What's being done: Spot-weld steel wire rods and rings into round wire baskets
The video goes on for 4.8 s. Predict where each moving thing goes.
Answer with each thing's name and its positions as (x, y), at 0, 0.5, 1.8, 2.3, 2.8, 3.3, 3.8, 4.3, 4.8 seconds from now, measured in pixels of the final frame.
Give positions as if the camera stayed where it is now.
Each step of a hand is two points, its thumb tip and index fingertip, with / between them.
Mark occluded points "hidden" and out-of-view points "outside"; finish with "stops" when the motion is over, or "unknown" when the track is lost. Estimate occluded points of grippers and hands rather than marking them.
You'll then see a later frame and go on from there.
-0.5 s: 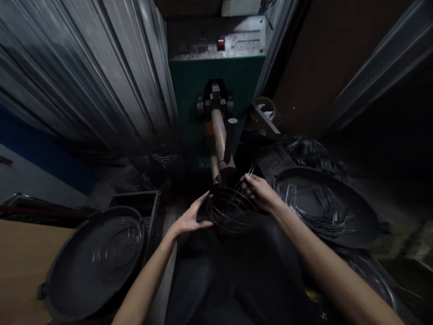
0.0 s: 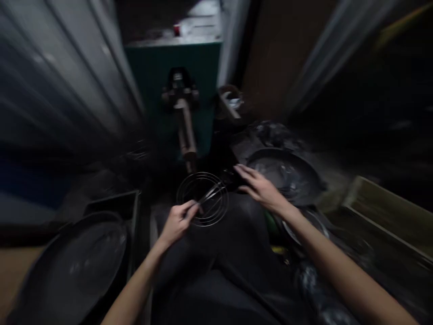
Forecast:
round wire basket with arched handle: (204, 197) (241, 257) (228, 253) (221, 254) (221, 247) (219, 245) (222, 242) (213, 241) (212, 234)
right hand: (236, 188)/(228, 174) (242, 215)/(240, 215) (224, 192)/(213, 183) (218, 189)/(206, 180) (214, 182)/(206, 175) (209, 179)/(205, 174) (211, 178)/(208, 173) (205, 176)/(207, 176) (220, 184)/(219, 186)

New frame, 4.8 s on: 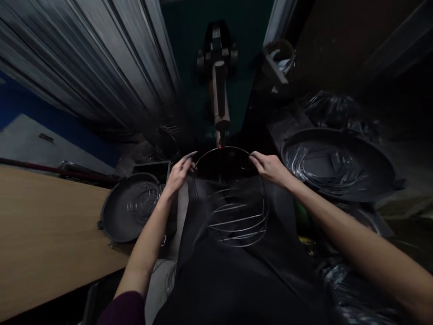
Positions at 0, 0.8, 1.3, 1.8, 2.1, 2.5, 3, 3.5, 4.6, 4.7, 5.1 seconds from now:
round wire basket with arched handle: (234, 204) (225, 192) (233, 174) (216, 169) (209, 171) (207, 167) (204, 166) (203, 166) (203, 171) (207, 172) (217, 182)
short steel wire piece: hidden hidden hidden hidden hidden (236, 161) (224, 154) (224, 152) hidden hidden hidden
left hand: (191, 165)/(197, 164) (196, 187)/(201, 188) (203, 167)/(209, 168) (197, 167)/(202, 168) (191, 169)/(197, 169) (189, 167)/(195, 168) (187, 165)/(194, 166) (186, 162)/(193, 163) (204, 183)/(207, 183) (214, 193)/(215, 193) (194, 174)/(199, 175)
right hand: (250, 160)/(248, 163) (276, 180)/(267, 179) (344, 218)/(352, 222) (349, 217)/(358, 220) unknown

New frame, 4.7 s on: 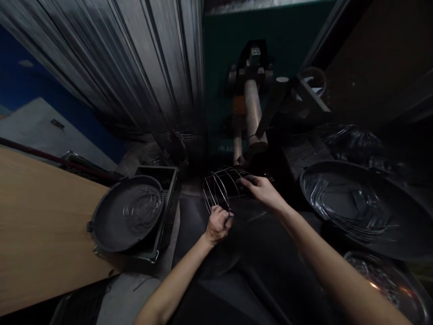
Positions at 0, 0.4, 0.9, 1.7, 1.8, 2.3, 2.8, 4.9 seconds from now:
round wire basket with arched handle: (225, 190) (232, 202) (237, 194) (226, 186) (224, 187) (221, 184) (220, 184) hidden
short steel wire piece: hidden hidden hidden (265, 188) (259, 182) (249, 173) (247, 170) hidden
left hand: (230, 217)/(229, 215) (206, 188)/(211, 190) (216, 181)/(218, 185) (208, 181)/(213, 183) (205, 182)/(210, 184) (203, 180)/(208, 181) (202, 176)/(208, 178) unknown
right hand: (240, 182)/(237, 185) (251, 219)/(245, 218) (368, 277)/(370, 275) (271, 191)/(270, 193) (261, 182)/(262, 184) (249, 175)/(253, 177) (246, 172)/(251, 174) unknown

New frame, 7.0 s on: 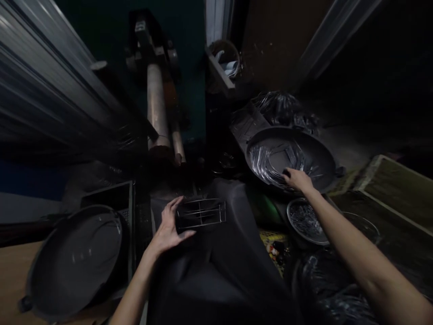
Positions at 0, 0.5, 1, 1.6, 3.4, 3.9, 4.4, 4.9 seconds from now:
round wire basket frame: (201, 213) (200, 218) (200, 218) (199, 209) (187, 185) (184, 188) stops
U-shaped steel wire rod: (284, 175) (259, 196) (215, 163) (200, 174) hidden (200, 161) stops
U-shaped steel wire rod: hidden hidden hidden hidden hidden (274, 172) (283, 177) (257, 180)
left hand: (192, 227)/(183, 198) (250, 222)/(259, 216) (203, 201)/(213, 203) (190, 211)/(172, 191) (176, 184)/(162, 166) (152, 209)/(126, 198) (208, 231)/(209, 221) (248, 210)/(256, 209)
right hand: (284, 173)/(284, 172) (242, 149)/(267, 157) (196, 176)/(196, 180) (181, 168)/(190, 167) unknown

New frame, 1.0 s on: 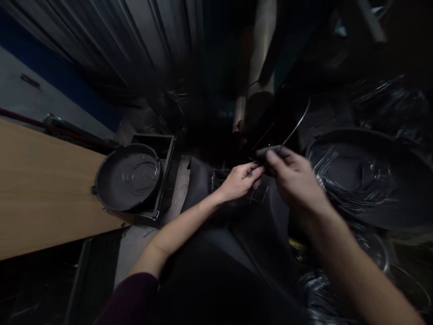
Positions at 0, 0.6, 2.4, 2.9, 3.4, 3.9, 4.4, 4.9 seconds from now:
round wire basket frame: (239, 188) (245, 178) (239, 152) (235, 154) (235, 154) (235, 154) (235, 154) (239, 152)
U-shaped steel wire rod: (288, 137) (252, 147) hidden (258, 133) (258, 133) (258, 133) (258, 133) (251, 129)
U-shaped steel wire rod: hidden hidden hidden (352, 174) (352, 185) (359, 169) (301, 122) (261, 126)
left hand: (264, 170)/(269, 177) (233, 177)/(226, 151) (230, 146)/(225, 123) (199, 162)/(180, 144) (246, 201)/(249, 193) (321, 196)/(322, 200) (253, 166)/(254, 154) (224, 147)/(215, 122)
right hand: (277, 139)/(270, 145) (246, 130)/(251, 133) unknown

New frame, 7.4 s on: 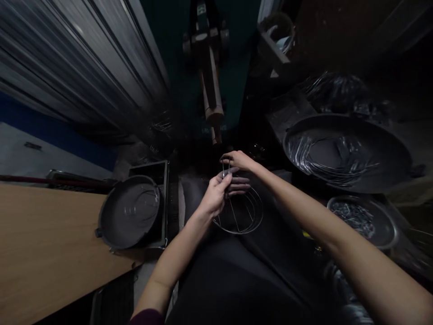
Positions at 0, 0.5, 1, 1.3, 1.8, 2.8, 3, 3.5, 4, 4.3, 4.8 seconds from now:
round wire basket frame: (237, 209) (238, 204) (238, 208) (237, 204) (235, 206) (237, 202) (235, 203) (239, 194) (232, 174) (227, 170) (226, 161)
U-shaped steel wire rod: (224, 171) (233, 162) (235, 178) (250, 166) (240, 181) (244, 164) (243, 169) (235, 148) (236, 131) (231, 139) (229, 138)
U-shaped steel wire rod: (229, 169) (238, 161) (238, 176) (251, 167) (240, 178) (248, 163) (246, 167) (237, 147) (237, 129) (232, 134) (231, 133)
left hand: (236, 171)/(240, 169) (245, 166)/(248, 172) (242, 162)/(249, 170) (227, 163)/(236, 170) (235, 159)/(237, 162) (221, 202)/(224, 185) (226, 229)/(237, 219) (223, 201)/(226, 179) (219, 180)/(222, 156) unknown
right hand: (223, 162)/(221, 164) (244, 170)/(237, 164) (237, 202)/(231, 207) (251, 195)/(249, 200) (243, 208)/(242, 213) (242, 191)/(243, 190) (239, 203)/(240, 206) (224, 167)/(227, 164) (224, 142)/(230, 142) (219, 138)/(226, 138) (216, 130)/(229, 128)

